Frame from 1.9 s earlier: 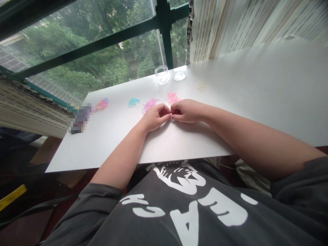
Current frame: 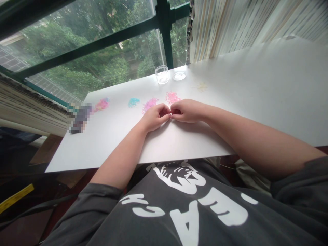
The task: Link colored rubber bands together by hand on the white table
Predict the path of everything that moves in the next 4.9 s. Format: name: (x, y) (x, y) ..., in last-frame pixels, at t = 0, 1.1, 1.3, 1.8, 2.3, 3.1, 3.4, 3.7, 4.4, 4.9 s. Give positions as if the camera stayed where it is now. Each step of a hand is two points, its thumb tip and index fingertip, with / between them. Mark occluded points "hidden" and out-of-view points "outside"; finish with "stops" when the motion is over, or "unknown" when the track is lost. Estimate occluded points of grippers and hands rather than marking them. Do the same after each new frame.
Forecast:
left hand: (170, 117)/(169, 115) (170, 116)/(169, 116) (169, 115)/(168, 115) (170, 115)/(169, 115) (167, 113)/(167, 112) (165, 113)/(164, 112) (165, 110)/(163, 110) (164, 110)/(163, 110) (122, 103)/(122, 102) (124, 109)/(123, 106)
right hand: (172, 117)/(173, 117) (173, 117)/(174, 118) (173, 117)/(175, 118) (175, 117)/(175, 118) (176, 115)/(175, 117) (176, 115)/(175, 117) (172, 114)/(174, 114) (174, 109)/(175, 112) (186, 96)/(181, 98) (183, 97)/(181, 100)

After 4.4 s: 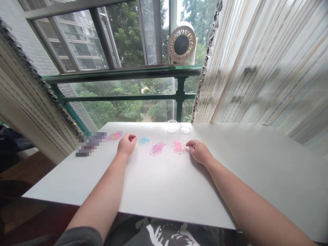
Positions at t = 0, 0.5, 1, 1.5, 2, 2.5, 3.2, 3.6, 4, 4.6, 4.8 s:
left hand: (136, 139)/(136, 138) (135, 143)/(135, 141) (134, 144)/(136, 141) (141, 145)/(142, 145) (139, 143)/(140, 144) (134, 139)/(136, 139) (141, 138)/(141, 137) (167, 151)/(168, 149) (167, 153)/(169, 152) (142, 142)/(143, 142) (141, 141)/(142, 141)
right hand: (191, 147)/(186, 148) (189, 147)/(186, 149) (187, 148)/(187, 146) (184, 149)/(183, 151) (187, 146)/(182, 141) (186, 146)/(185, 148) (183, 148)/(182, 151) (171, 156)/(170, 157) (174, 156)/(174, 160) (178, 154)/(178, 157) (178, 154)/(178, 158)

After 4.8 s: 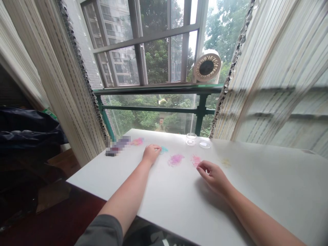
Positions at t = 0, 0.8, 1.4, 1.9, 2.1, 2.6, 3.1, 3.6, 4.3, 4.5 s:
left hand: (160, 149)/(161, 149) (139, 146)/(140, 145) (141, 145)/(141, 145) (137, 143)/(138, 145) (136, 143)/(137, 144) (137, 145)/(138, 143) (139, 144)/(140, 141) (179, 157)/(182, 157) (189, 171)/(193, 171) (188, 169)/(191, 169)
right hand: (198, 168)/(199, 172) (198, 168)/(200, 174) (198, 169)/(200, 175) (197, 169)/(199, 175) (198, 169)/(199, 175) (197, 170)/(199, 175) (198, 170)/(199, 175) (193, 176)/(192, 176) (195, 174)/(196, 179) (195, 175)/(195, 179)

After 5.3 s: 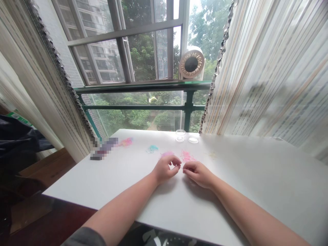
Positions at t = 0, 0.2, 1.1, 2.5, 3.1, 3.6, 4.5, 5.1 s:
left hand: (178, 167)/(181, 166) (178, 167)/(181, 165) (178, 166)/(179, 162) (155, 149)/(155, 150) (125, 150)/(124, 149) (125, 150)/(125, 151) (129, 148)/(130, 150) (184, 169)/(185, 173)
right hand: (185, 172)/(186, 176) (185, 170)/(185, 175) (188, 163)/(186, 167) (186, 170)/(188, 175) (184, 173)/(187, 178) (184, 174)/(187, 179) (185, 174)/(187, 178) (183, 178)/(183, 181)

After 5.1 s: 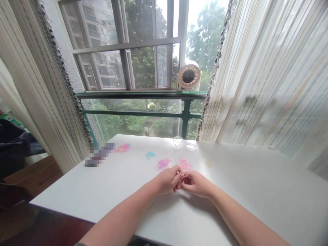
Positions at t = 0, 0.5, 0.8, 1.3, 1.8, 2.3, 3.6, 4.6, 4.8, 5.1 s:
left hand: (181, 177)/(182, 181) (179, 177)/(178, 182) (178, 178)/(177, 182) (181, 182)/(179, 181) (180, 181)/(178, 182) (180, 183)/(178, 183) stops

